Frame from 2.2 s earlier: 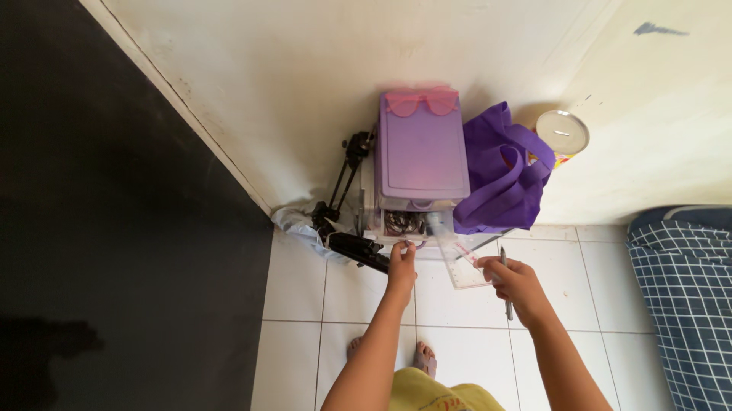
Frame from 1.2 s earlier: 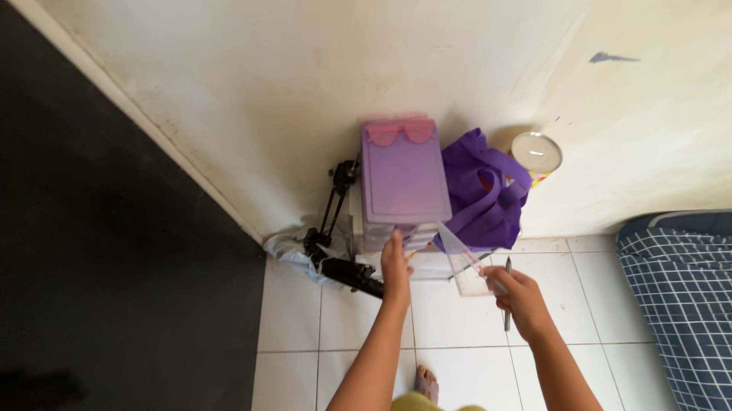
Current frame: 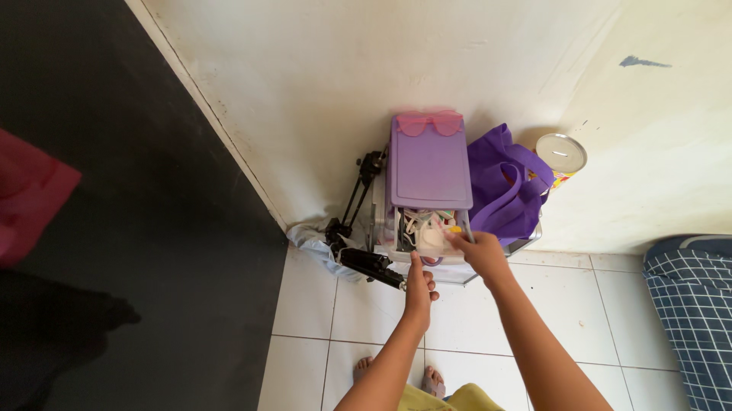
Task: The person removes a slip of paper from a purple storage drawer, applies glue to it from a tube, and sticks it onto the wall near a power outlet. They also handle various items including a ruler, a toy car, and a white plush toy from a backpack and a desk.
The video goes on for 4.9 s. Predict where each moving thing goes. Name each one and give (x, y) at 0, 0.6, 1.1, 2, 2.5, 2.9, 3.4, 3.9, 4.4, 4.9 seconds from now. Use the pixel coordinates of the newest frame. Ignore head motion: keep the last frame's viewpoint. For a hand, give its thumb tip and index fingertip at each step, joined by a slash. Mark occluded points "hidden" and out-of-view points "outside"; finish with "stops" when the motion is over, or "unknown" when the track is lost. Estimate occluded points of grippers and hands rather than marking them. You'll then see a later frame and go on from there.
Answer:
grey striped pen: (469, 233) (460, 230) hidden hidden (521, 238) (503, 245) (515, 247) (520, 253) (520, 265) (542, 259)
left hand: (412, 253)/(430, 266) (416, 251)/(433, 269) (417, 253)/(434, 273) (418, 255)/(437, 274) (409, 191)/(434, 211) (401, 180)/(445, 187) (396, 180)/(443, 183) (395, 178)/(440, 180) (391, 178)/(434, 178) (399, 179)/(434, 179)
right hand: (449, 235)/(453, 247) (441, 231)/(449, 246) (459, 212)/(460, 213) (455, 256)/(457, 241) (486, 239)/(481, 235) (461, 250)/(464, 244) (468, 251)/(475, 246) (472, 256)/(477, 250) (466, 268)/(477, 260) (482, 257)/(496, 251)

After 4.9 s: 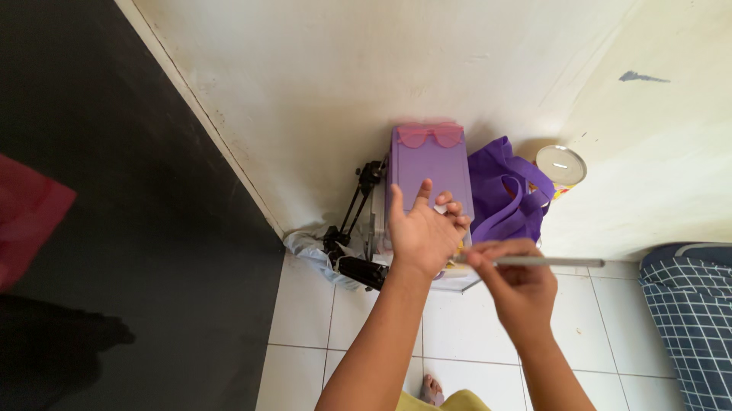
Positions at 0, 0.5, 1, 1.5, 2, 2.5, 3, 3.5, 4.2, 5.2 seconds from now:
grey striped pen: (532, 261) (526, 266) (565, 241) (576, 234) (579, 241) (577, 248) (609, 211) (612, 220) (597, 230) (637, 241)
small paper slip: (440, 209) (437, 212) (455, 207) (480, 213) (490, 216) (491, 215) (487, 206) (521, 225) (540, 221) (530, 217)
left hand: (394, 184)/(428, 185) (417, 185)/(432, 190) (461, 205)/(471, 189) (476, 211)/(488, 206) (483, 212)/(484, 216) (482, 208)/(484, 214) (481, 202)/(489, 205) (538, 226)/(542, 216) (532, 227)/(533, 214) (521, 213)/(517, 212)
right hand: (475, 259)/(489, 254) (470, 262)/(483, 257) (516, 226)/(519, 215) (521, 217)/(530, 213) (511, 220)/(525, 219) (511, 224)/(523, 225) (593, 203)/(579, 207) (593, 213)/(578, 217) (523, 227)/(538, 215) (618, 205)/(578, 201)

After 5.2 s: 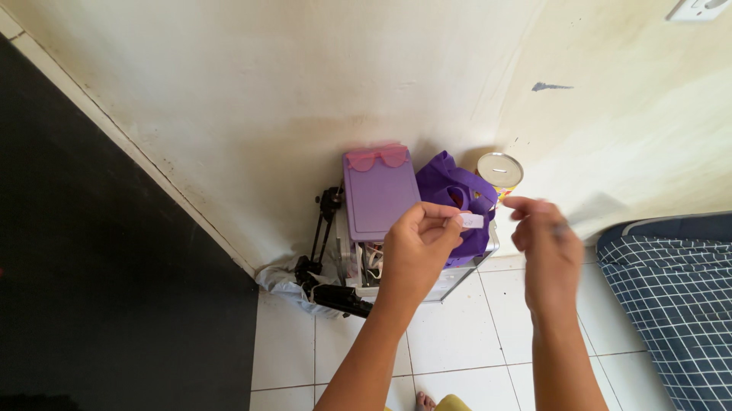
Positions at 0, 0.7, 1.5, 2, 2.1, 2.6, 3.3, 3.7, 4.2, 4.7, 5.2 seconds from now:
grey striped pen: (560, 231) (549, 257) (545, 262) (436, 289) (433, 289) (424, 266) (443, 249) (460, 263) outside outside outside
small paper slip: (470, 220) (472, 213) (466, 218) (381, 330) hidden hidden hidden hidden hidden hidden outside
clear drawer with purple handle, holding stationery: (373, 263) (373, 263) (373, 263) (394, 273) (392, 274) (389, 263) (396, 247) (396, 247) (396, 247) hidden hidden
left hand: (461, 218)/(459, 217) (459, 220)/(460, 217) (451, 221)/(452, 219) (378, 329)/(376, 311) (386, 322)/(386, 307) (393, 287)/(383, 260) (386, 284)/(380, 260) (397, 295)/(401, 286) (614, 389)/(605, 386) outside outside
right hand: (539, 201)/(510, 201) (496, 221)/(490, 221) (492, 226)/(485, 227) (425, 296)/(416, 302) (423, 296)/(412, 301) (415, 274)/(408, 261) (429, 254)/(440, 258) (450, 264)/(451, 269) outside/(618, 395) outside outside

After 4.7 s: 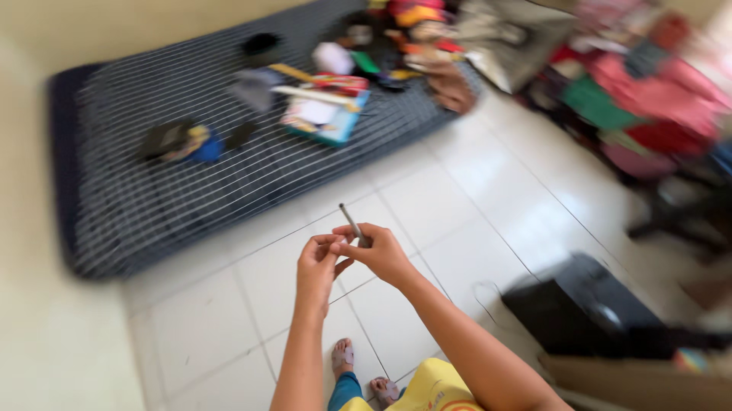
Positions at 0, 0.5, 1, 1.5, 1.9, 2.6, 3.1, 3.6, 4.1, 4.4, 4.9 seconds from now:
grey striped pen: (355, 227) (513, 251) outside outside outside hidden hidden hidden hidden hidden hidden
small paper slip: hidden (477, 225) (632, 287) hidden hidden hidden hidden hidden hidden hidden hidden
left hand: (338, 237)/(340, 239) (474, 218)/(471, 222) (652, 276)/(667, 279) outside outside outside outside outside unknown
right hand: (338, 247)/(339, 235) (521, 246)/(510, 237) outside outside outside outside unknown

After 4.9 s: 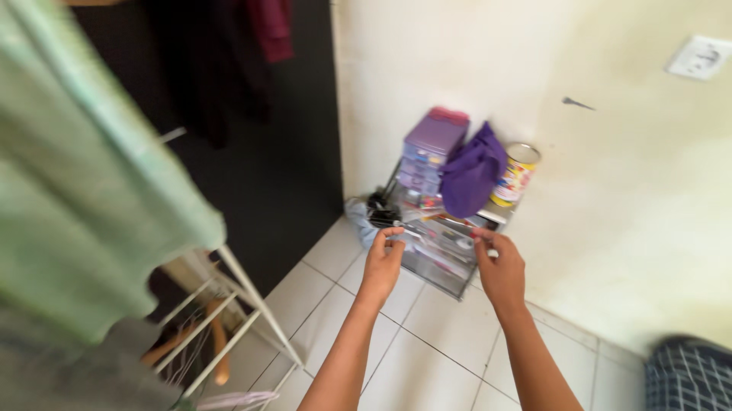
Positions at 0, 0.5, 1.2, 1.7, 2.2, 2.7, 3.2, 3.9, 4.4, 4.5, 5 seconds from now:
clear drawer with purple handle, holding stationery: (422, 156) (422, 156) (448, 165) stops
left hand: (401, 242)/(401, 231) (417, 203)/(415, 199) (435, 166)/(436, 155) (438, 162)/(442, 157) (443, 165)/(445, 160) (446, 182)/(450, 163) (445, 184)/(451, 166) (444, 186)/(453, 167) (439, 183)/(454, 171) (438, 182)/(455, 170) (441, 188)/(455, 170)
right hand: (478, 237)/(477, 230) (484, 215)/(482, 212) (449, 179)/(446, 182) (445, 184)/(441, 189) (459, 182)/(464, 188) (463, 184)/(464, 180) (458, 191)/(465, 189) (458, 189)/(465, 184) (463, 195)/(467, 201) (459, 200)/(461, 206) (455, 195)/(458, 199)

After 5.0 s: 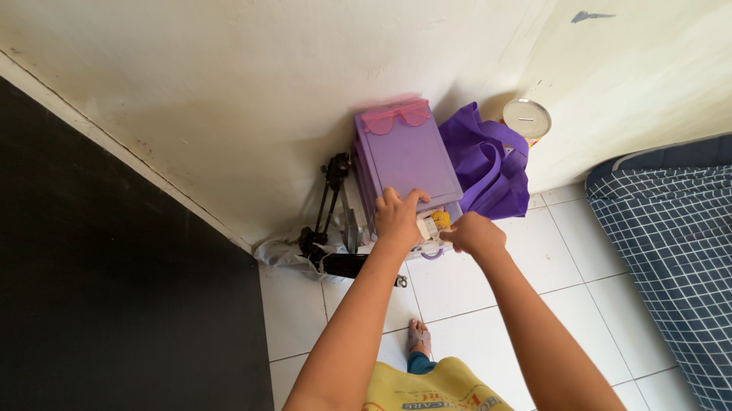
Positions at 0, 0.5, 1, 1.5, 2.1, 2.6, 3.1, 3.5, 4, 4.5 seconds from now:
clear drawer with purple handle, holding stationery: (431, 231) (431, 231) (431, 231) (431, 231) (431, 231) (429, 228) (423, 206) hidden hidden hidden
yellow glue tube: (440, 219) (451, 211) (454, 214) (464, 212) (526, 194) (567, 161) (620, 161) (692, 188) outside outside
left hand: (420, 243)/(425, 200) (419, 237)/(424, 198) (442, 241)/(425, 204) (425, 226)/(425, 227) (437, 230)/(437, 211) (411, 243)/(418, 183) (411, 203)/(422, 171) (473, 154)/(494, 143) (729, 114)/outside outside
right hand: (444, 240)/(451, 243) (448, 220)/(464, 217) (449, 216)/(463, 202) (452, 216)/(464, 201) (558, 187)/(533, 174) (603, 153)/(563, 136) (643, 167)/(597, 146) (699, 193)/(665, 174) outside outside

